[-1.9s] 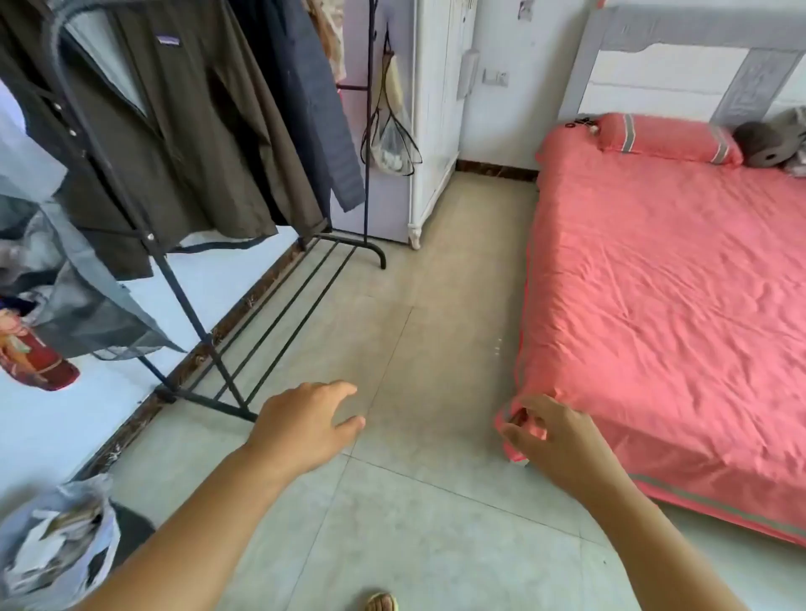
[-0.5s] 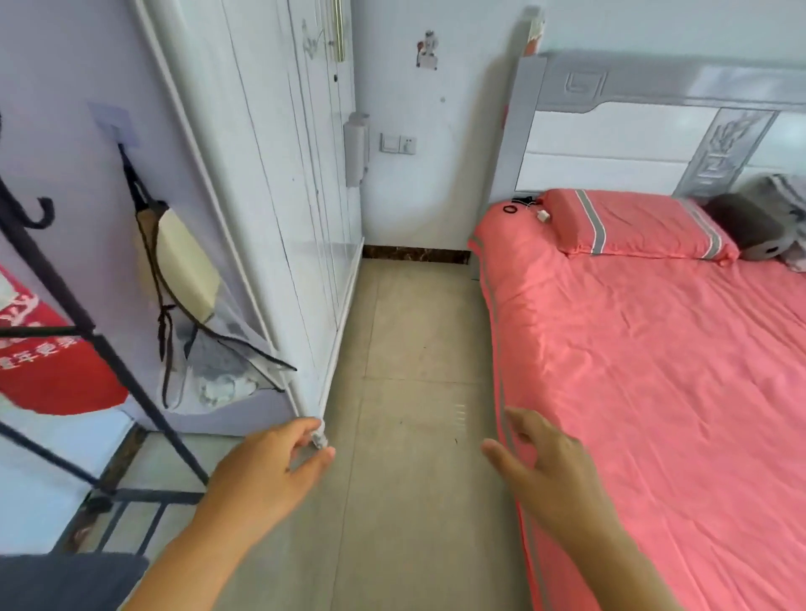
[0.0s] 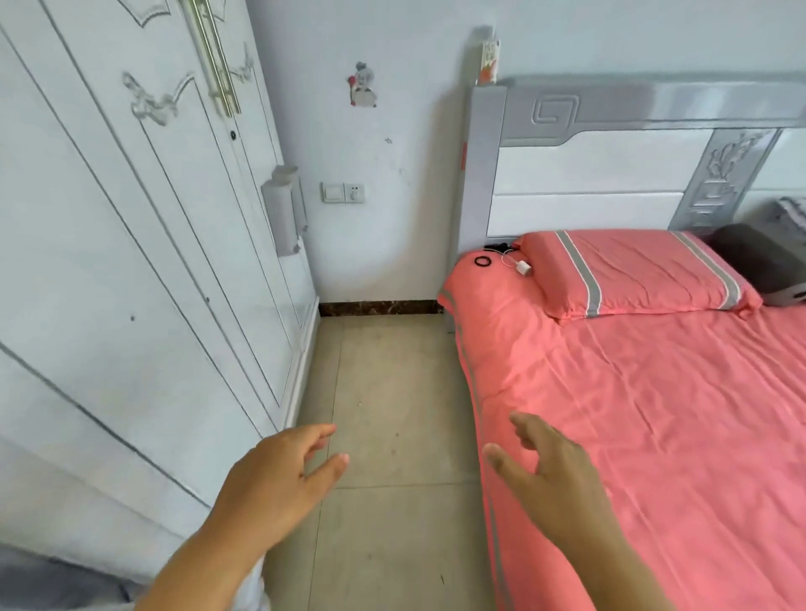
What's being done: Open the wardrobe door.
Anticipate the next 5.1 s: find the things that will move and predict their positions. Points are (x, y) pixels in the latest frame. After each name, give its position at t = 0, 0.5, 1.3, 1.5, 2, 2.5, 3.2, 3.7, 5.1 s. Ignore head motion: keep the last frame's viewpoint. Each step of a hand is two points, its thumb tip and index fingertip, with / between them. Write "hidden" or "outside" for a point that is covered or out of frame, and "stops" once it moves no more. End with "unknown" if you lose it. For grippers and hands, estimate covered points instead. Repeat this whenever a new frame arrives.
white wardrobe door with gold handle: (195, 189) (195, 189) (195, 189) (195, 189) (195, 189) (43, 151) (81, 165) (71, 167) (28, 285)
white wardrobe door with gold handle and keyhole: (258, 145) (258, 145) (258, 145) (258, 145) (258, 145) (215, 76) (236, 60) (250, 48) (370, 56)
left hand: (347, 451)/(341, 416) (329, 283)/(320, 279) (344, 160)/(332, 162) (317, 147)/(304, 148) (234, 79)/(202, 56) (234, 84)/(215, 58) (266, 87)/(249, 64) (286, 91)/(266, 70) (344, 110)/(323, 111)
right hand: (486, 448)/(504, 410) (403, 264)/(411, 252) (369, 148)/(365, 145) (335, 142)/(326, 138) (233, 76)/(220, 63) (235, 86)/(222, 62) (269, 86)/(251, 60) (275, 86)/(243, 54) (385, 144)/(350, 115)

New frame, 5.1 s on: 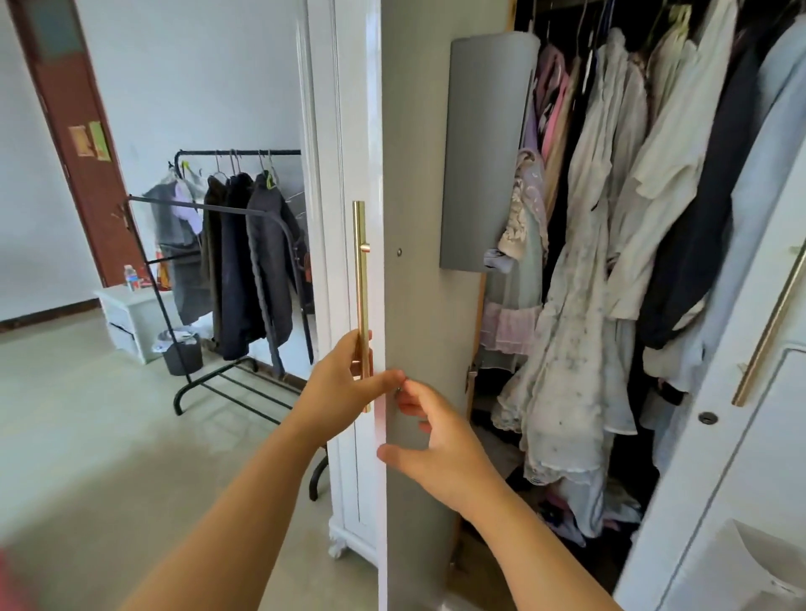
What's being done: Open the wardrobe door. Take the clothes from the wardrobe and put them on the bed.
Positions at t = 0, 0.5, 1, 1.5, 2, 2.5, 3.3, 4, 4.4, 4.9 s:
white wardrobe door with gold handle: (416, 321) (402, 323) (375, 303) stops
white wardrobe door with gold handle and keyhole: (749, 441) (749, 441) (749, 441) (749, 441) outside outside outside outside outside outside
left hand: (406, 370)/(385, 344) (351, 358)/(330, 324) (516, 382)/(518, 373) (714, 357)/(709, 345) (717, 360)/(717, 327) (785, 441)/outside outside outside outside outside
right hand: (374, 443)/(390, 373) (370, 429)/(390, 362) (559, 398)/(569, 369) (759, 350)/(778, 327) (737, 364)/(756, 345) outside outside unknown

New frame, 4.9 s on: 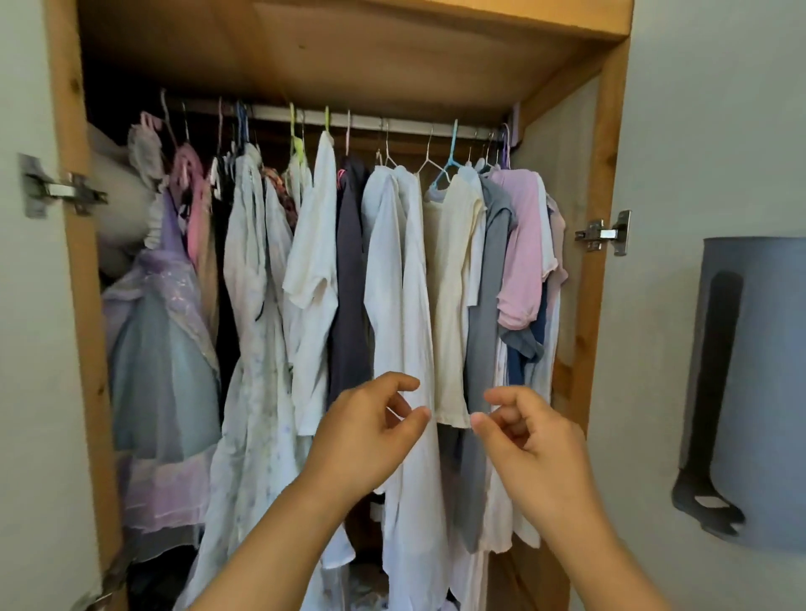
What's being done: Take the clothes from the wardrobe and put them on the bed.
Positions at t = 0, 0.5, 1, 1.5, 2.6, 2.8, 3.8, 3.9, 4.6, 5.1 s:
cream dress on white wire hanger: (450, 296) (450, 296) (450, 296) (450, 296) (476, 282) (479, 304) outside outside hidden hidden
left hand: (428, 405)/(424, 380) (443, 297)/(443, 278) (476, 237)/(471, 217) (451, 207)/(447, 180) (456, 214)/(449, 181) (473, 221)/(456, 183) (696, 482)/(734, 495) outside unknown
right hand: (472, 413)/(478, 393) (471, 300)/(475, 289) (486, 232)/(491, 224) (459, 177)/(469, 166) (495, 195)/(497, 206) (508, 222)/(514, 238) unknown

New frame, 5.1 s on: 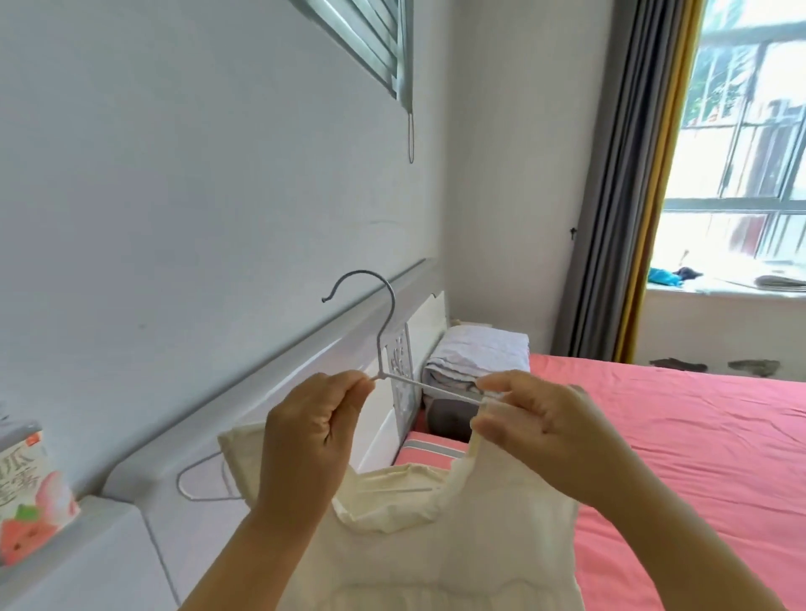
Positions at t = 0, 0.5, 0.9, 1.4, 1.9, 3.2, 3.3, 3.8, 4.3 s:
cream dress on white wire hanger: (435, 554) (478, 557) (496, 521) (493, 498) (474, 518) outside hidden hidden hidden
left hand: (369, 381)/(368, 385) (422, 417)/(393, 408) (445, 405)/(402, 402) (431, 441)/(426, 442) (424, 481)/(427, 463) outside unknown
right hand: (469, 417)/(472, 406) (566, 410)/(573, 424) (565, 398)/(573, 412) (522, 461)/(535, 456) (501, 493)/(494, 474) outside unknown

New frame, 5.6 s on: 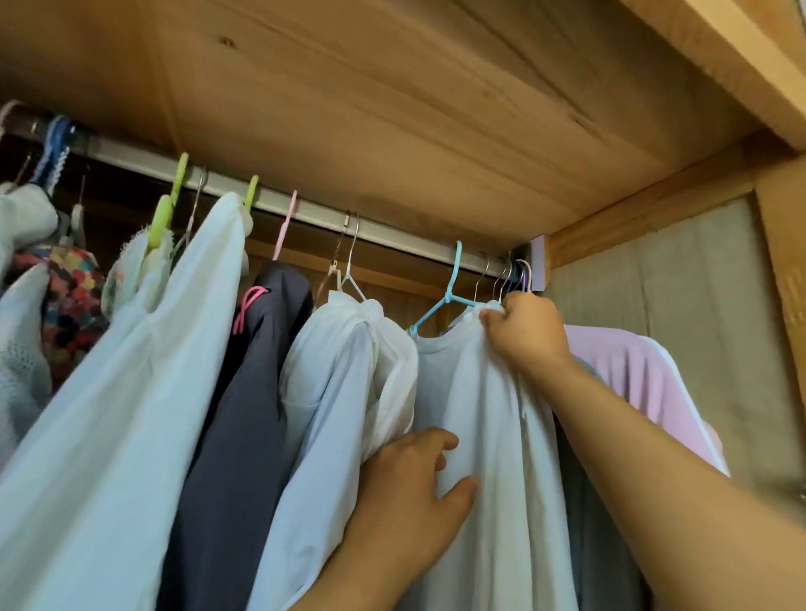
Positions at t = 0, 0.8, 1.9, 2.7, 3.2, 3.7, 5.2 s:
white Nike shirt on blue hanger: (485, 460) (551, 535) hidden hidden hidden hidden hidden
left hand: (481, 461)/(466, 415) (533, 481)/(518, 444) unknown
right hand: (491, 307)/(506, 328) (597, 350)/(625, 386) unknown

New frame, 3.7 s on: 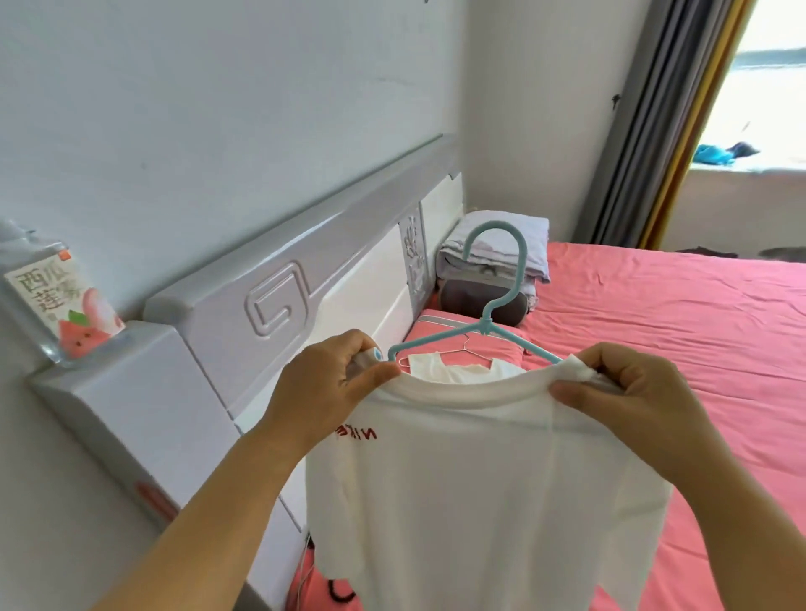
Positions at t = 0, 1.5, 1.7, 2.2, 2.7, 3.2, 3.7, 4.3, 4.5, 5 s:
white Nike shirt on blue hanger: (479, 504) (470, 391) (470, 391) (470, 391) (470, 391) hidden hidden hidden hidden hidden
left hand: (399, 364)/(379, 359) (438, 340)/(430, 337) (430, 342)/(423, 340) (330, 384)/(321, 378) outside unknown
right hand: (551, 389)/(561, 382) (484, 347)/(487, 341) (463, 343)/(463, 337) (352, 371)/(348, 359) outside unknown

